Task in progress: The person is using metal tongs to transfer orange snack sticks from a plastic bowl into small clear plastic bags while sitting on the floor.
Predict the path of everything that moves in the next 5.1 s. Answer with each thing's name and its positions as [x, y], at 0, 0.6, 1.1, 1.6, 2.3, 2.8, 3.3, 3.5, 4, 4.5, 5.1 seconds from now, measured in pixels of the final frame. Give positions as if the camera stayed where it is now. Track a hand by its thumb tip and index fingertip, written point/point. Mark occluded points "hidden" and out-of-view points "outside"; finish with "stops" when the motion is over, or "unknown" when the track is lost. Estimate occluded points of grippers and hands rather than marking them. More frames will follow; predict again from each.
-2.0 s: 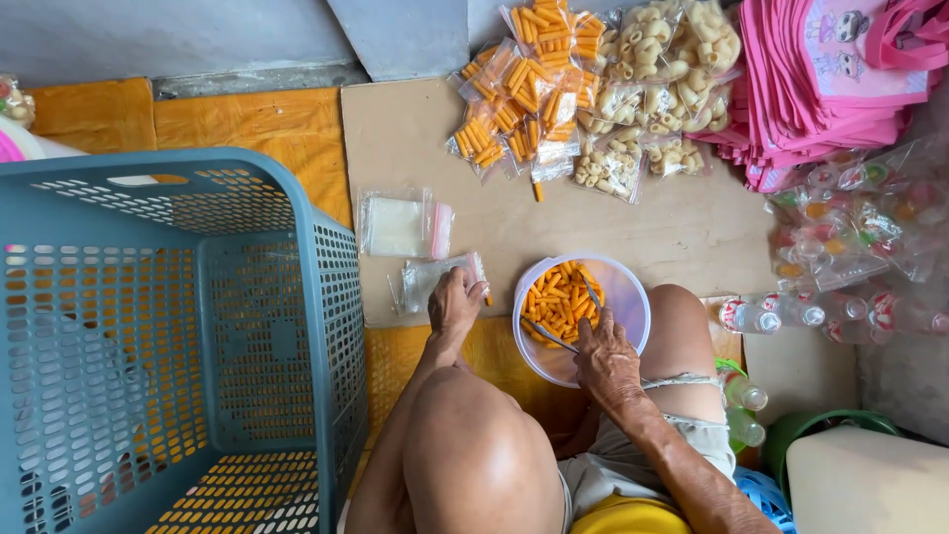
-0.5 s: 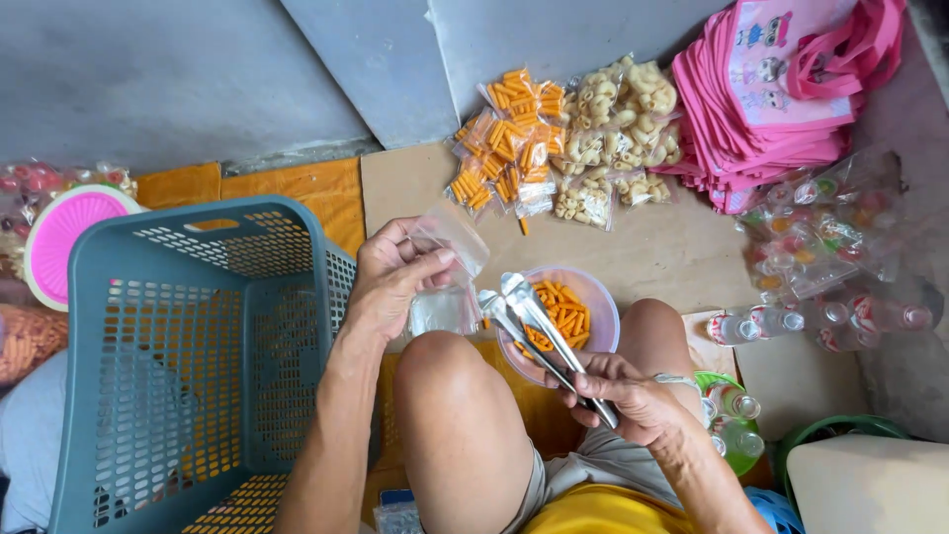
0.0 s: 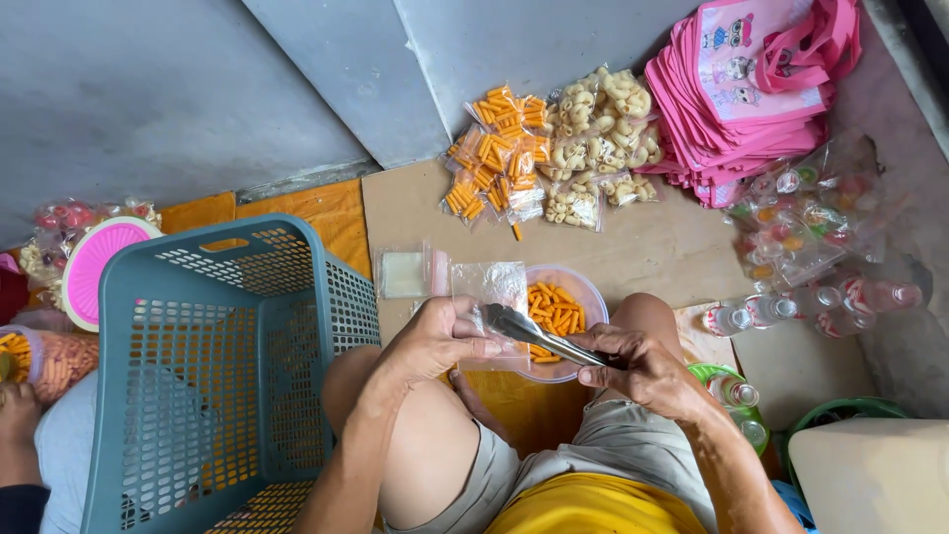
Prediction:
metal tongs: [546, 340] [545, 352] [524, 338] [525, 316] [538, 331] [550, 315] [548, 318] [563, 324] [530, 325] [546, 315] [525, 335]
small clear zip bag: [489, 301] [441, 287] [451, 283] [474, 303] [442, 306] [456, 304] stops
left hand: [511, 347]/[508, 318] [469, 296]/[466, 293] [467, 296]/[476, 287] [520, 320]/[509, 307] [408, 286]/[419, 287] [422, 277]/[441, 281] [426, 279]/[440, 280] [421, 280]/[437, 280] [431, 279]/[449, 277] [455, 287]/[452, 280] [456, 286]/[449, 282]
right hand: [571, 373]/[555, 340] [558, 387]/[550, 351] [543, 378]/[532, 349] [535, 350]/[535, 310] [551, 364]/[558, 331] [569, 328]/[571, 324] [570, 325]/[576, 322] [579, 348]/[577, 324] [543, 350]/[545, 325] [567, 342]/[562, 316] [541, 345]/[554, 335]

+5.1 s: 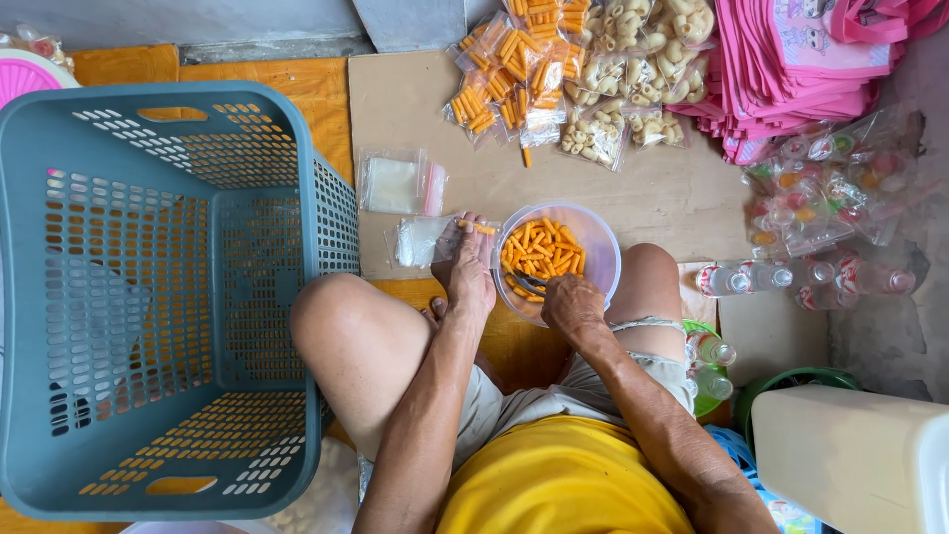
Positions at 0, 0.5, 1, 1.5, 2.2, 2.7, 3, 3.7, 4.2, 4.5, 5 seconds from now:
metal tongs: [534, 286] [570, 269] [549, 263] [587, 260] [579, 270] [571, 271] [545, 289] [563, 282] [579, 265] [600, 260] [552, 243]
orange snack stick: [476, 227] [486, 230] [494, 231] [481, 228] [483, 226] [474, 224] [471, 226] [496, 221] [478, 221] stops
left hand: [472, 225]/[462, 220] [481, 226]/[470, 220] [499, 231]/[481, 221] [486, 232]/[477, 225] [487, 227]/[479, 224] [479, 228]/[476, 227] [474, 226]/[464, 222] [503, 224]/[491, 214] [487, 222]/[485, 217] stops
right hand: [551, 299]/[564, 290] [615, 295]/[599, 276] [588, 301]/[575, 270] [601, 292]/[605, 258] [603, 273]/[613, 274] [579, 311]/[585, 283] [549, 320]/[556, 296] [581, 316]/[585, 279] [589, 306]/[610, 260] [612, 293]/[621, 271] [565, 267]/[577, 257]

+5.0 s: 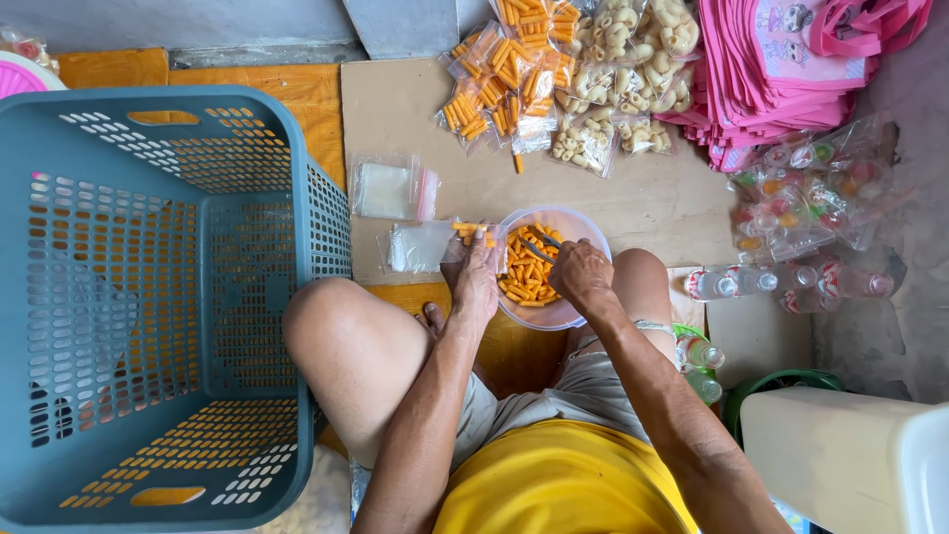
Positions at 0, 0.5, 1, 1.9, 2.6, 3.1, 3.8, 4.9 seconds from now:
metal tongs: [544, 248] [559, 263] [596, 296] [560, 277] [581, 257] [562, 247] [556, 263] [563, 247]
left hand: [482, 228]/[478, 223] [481, 227]/[475, 221] [481, 228]/[480, 221] [481, 222]/[502, 210] [467, 222]/[460, 224] [470, 223]/[461, 228] [470, 223]/[463, 232] [464, 227]/[458, 236]
right hand: [557, 271]/[568, 262] [576, 282]/[586, 280] [609, 330]/[611, 297] [563, 301]/[563, 270] [599, 286]/[599, 269] [577, 270]/[579, 261] [572, 286]/[581, 277] [577, 261]/[587, 264]

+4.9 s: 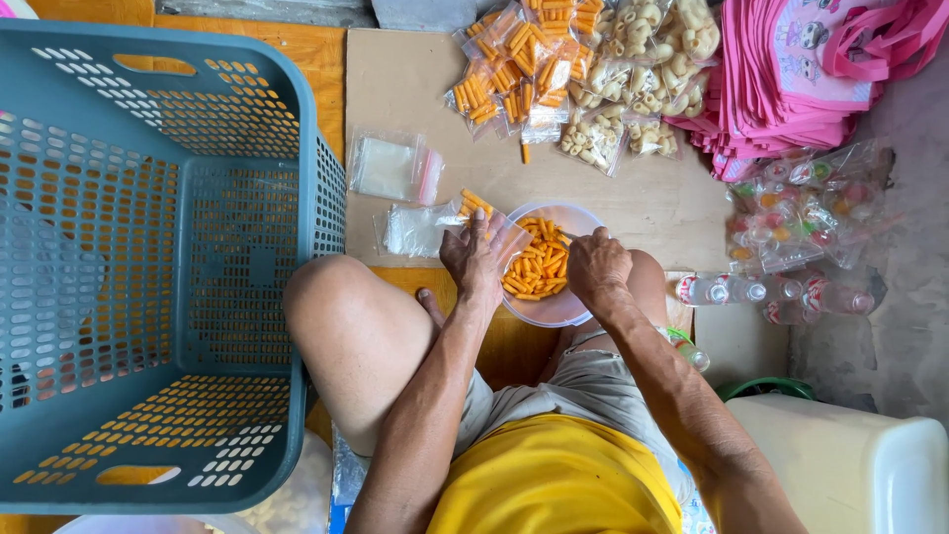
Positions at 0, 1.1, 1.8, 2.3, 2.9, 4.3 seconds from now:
metal tongs: [569, 240] [593, 287] [575, 290] [576, 289] [555, 267] [550, 236]
small clear zip bag: [488, 225] [473, 218] [479, 214] [473, 218] [509, 217] [487, 213]
left hand: [479, 210]/[468, 219] [472, 209]/[473, 209] [473, 205]/[475, 209] [467, 204]/[470, 209] [511, 205]/[507, 200] [475, 197]/[468, 204]
right hand: [582, 256]/[592, 259] [614, 328]/[616, 296] [599, 335]/[595, 300] [605, 332]/[602, 300] [582, 308]/[577, 279] [572, 245]/[567, 245]

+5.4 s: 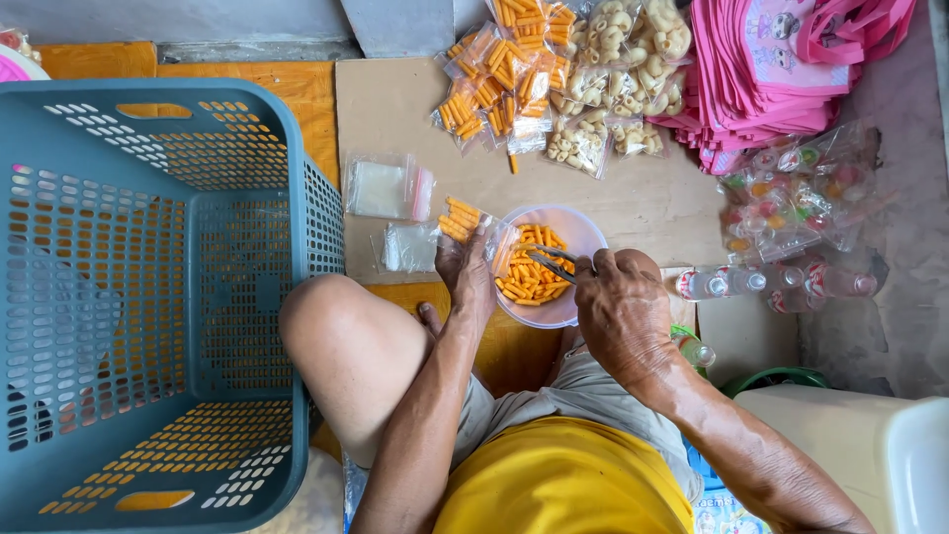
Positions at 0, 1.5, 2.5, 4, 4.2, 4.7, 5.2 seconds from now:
metal tongs: [555, 263] [575, 275] [551, 278] [546, 232] [545, 230] [562, 247] [573, 276]
small clear zip bag: [476, 231] [480, 226] [498, 233] [484, 236] [485, 237] [473, 238] [476, 241]
left hand: [485, 224]/[462, 214] [509, 228]/[484, 211] [477, 219]/[485, 217] [457, 221]/[452, 213] [456, 220]/[451, 212] [457, 216]/[447, 214] [477, 225]/[461, 224]
right hand: [601, 290]/[588, 271] [601, 308]/[595, 271] [569, 310]/[567, 273] [572, 245]/[570, 242] [568, 239]/[566, 236] [599, 271]/[590, 257] [612, 311]/[605, 285]

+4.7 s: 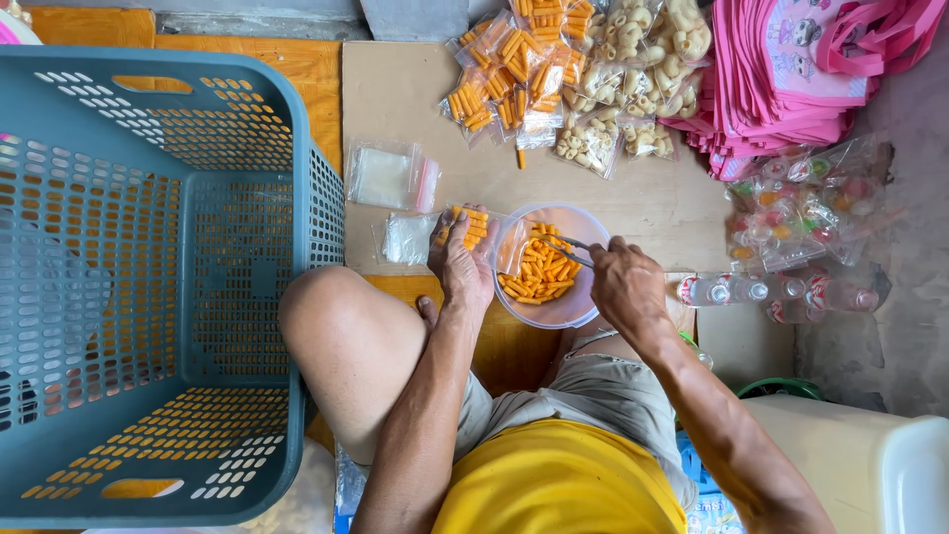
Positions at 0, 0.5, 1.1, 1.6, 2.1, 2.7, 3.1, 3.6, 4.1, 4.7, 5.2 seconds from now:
metal tongs: [569, 249] [582, 281] [548, 269] [545, 265] [559, 268] [564, 248] [579, 257] [556, 286] [587, 257] [568, 249] [559, 282]
small clear zip bag: [480, 236] [482, 239] [483, 231] [479, 223] [471, 228] [483, 236] [483, 237] [496, 247] [486, 241] [483, 240] [490, 245]
left hand: [465, 213]/[455, 210] [484, 223]/[467, 220] [482, 210]/[477, 208] [492, 215]/[485, 208] [472, 211]/[469, 213] [480, 227]/[477, 218] [476, 222]/[474, 215] [498, 230]/[493, 233] [479, 222]/[481, 222] [476, 221]/[480, 225] [484, 223]/[489, 227]
right hand: [606, 275]/[598, 260] [620, 319]/[614, 292] [571, 300]/[570, 267] [567, 301]/[568, 264] [575, 309]/[580, 270] [576, 268]/[582, 269] [614, 287]/[605, 266] [607, 298]/[586, 291] [608, 294]/[615, 275] [599, 272]/[595, 271] [615, 300]/[596, 295]

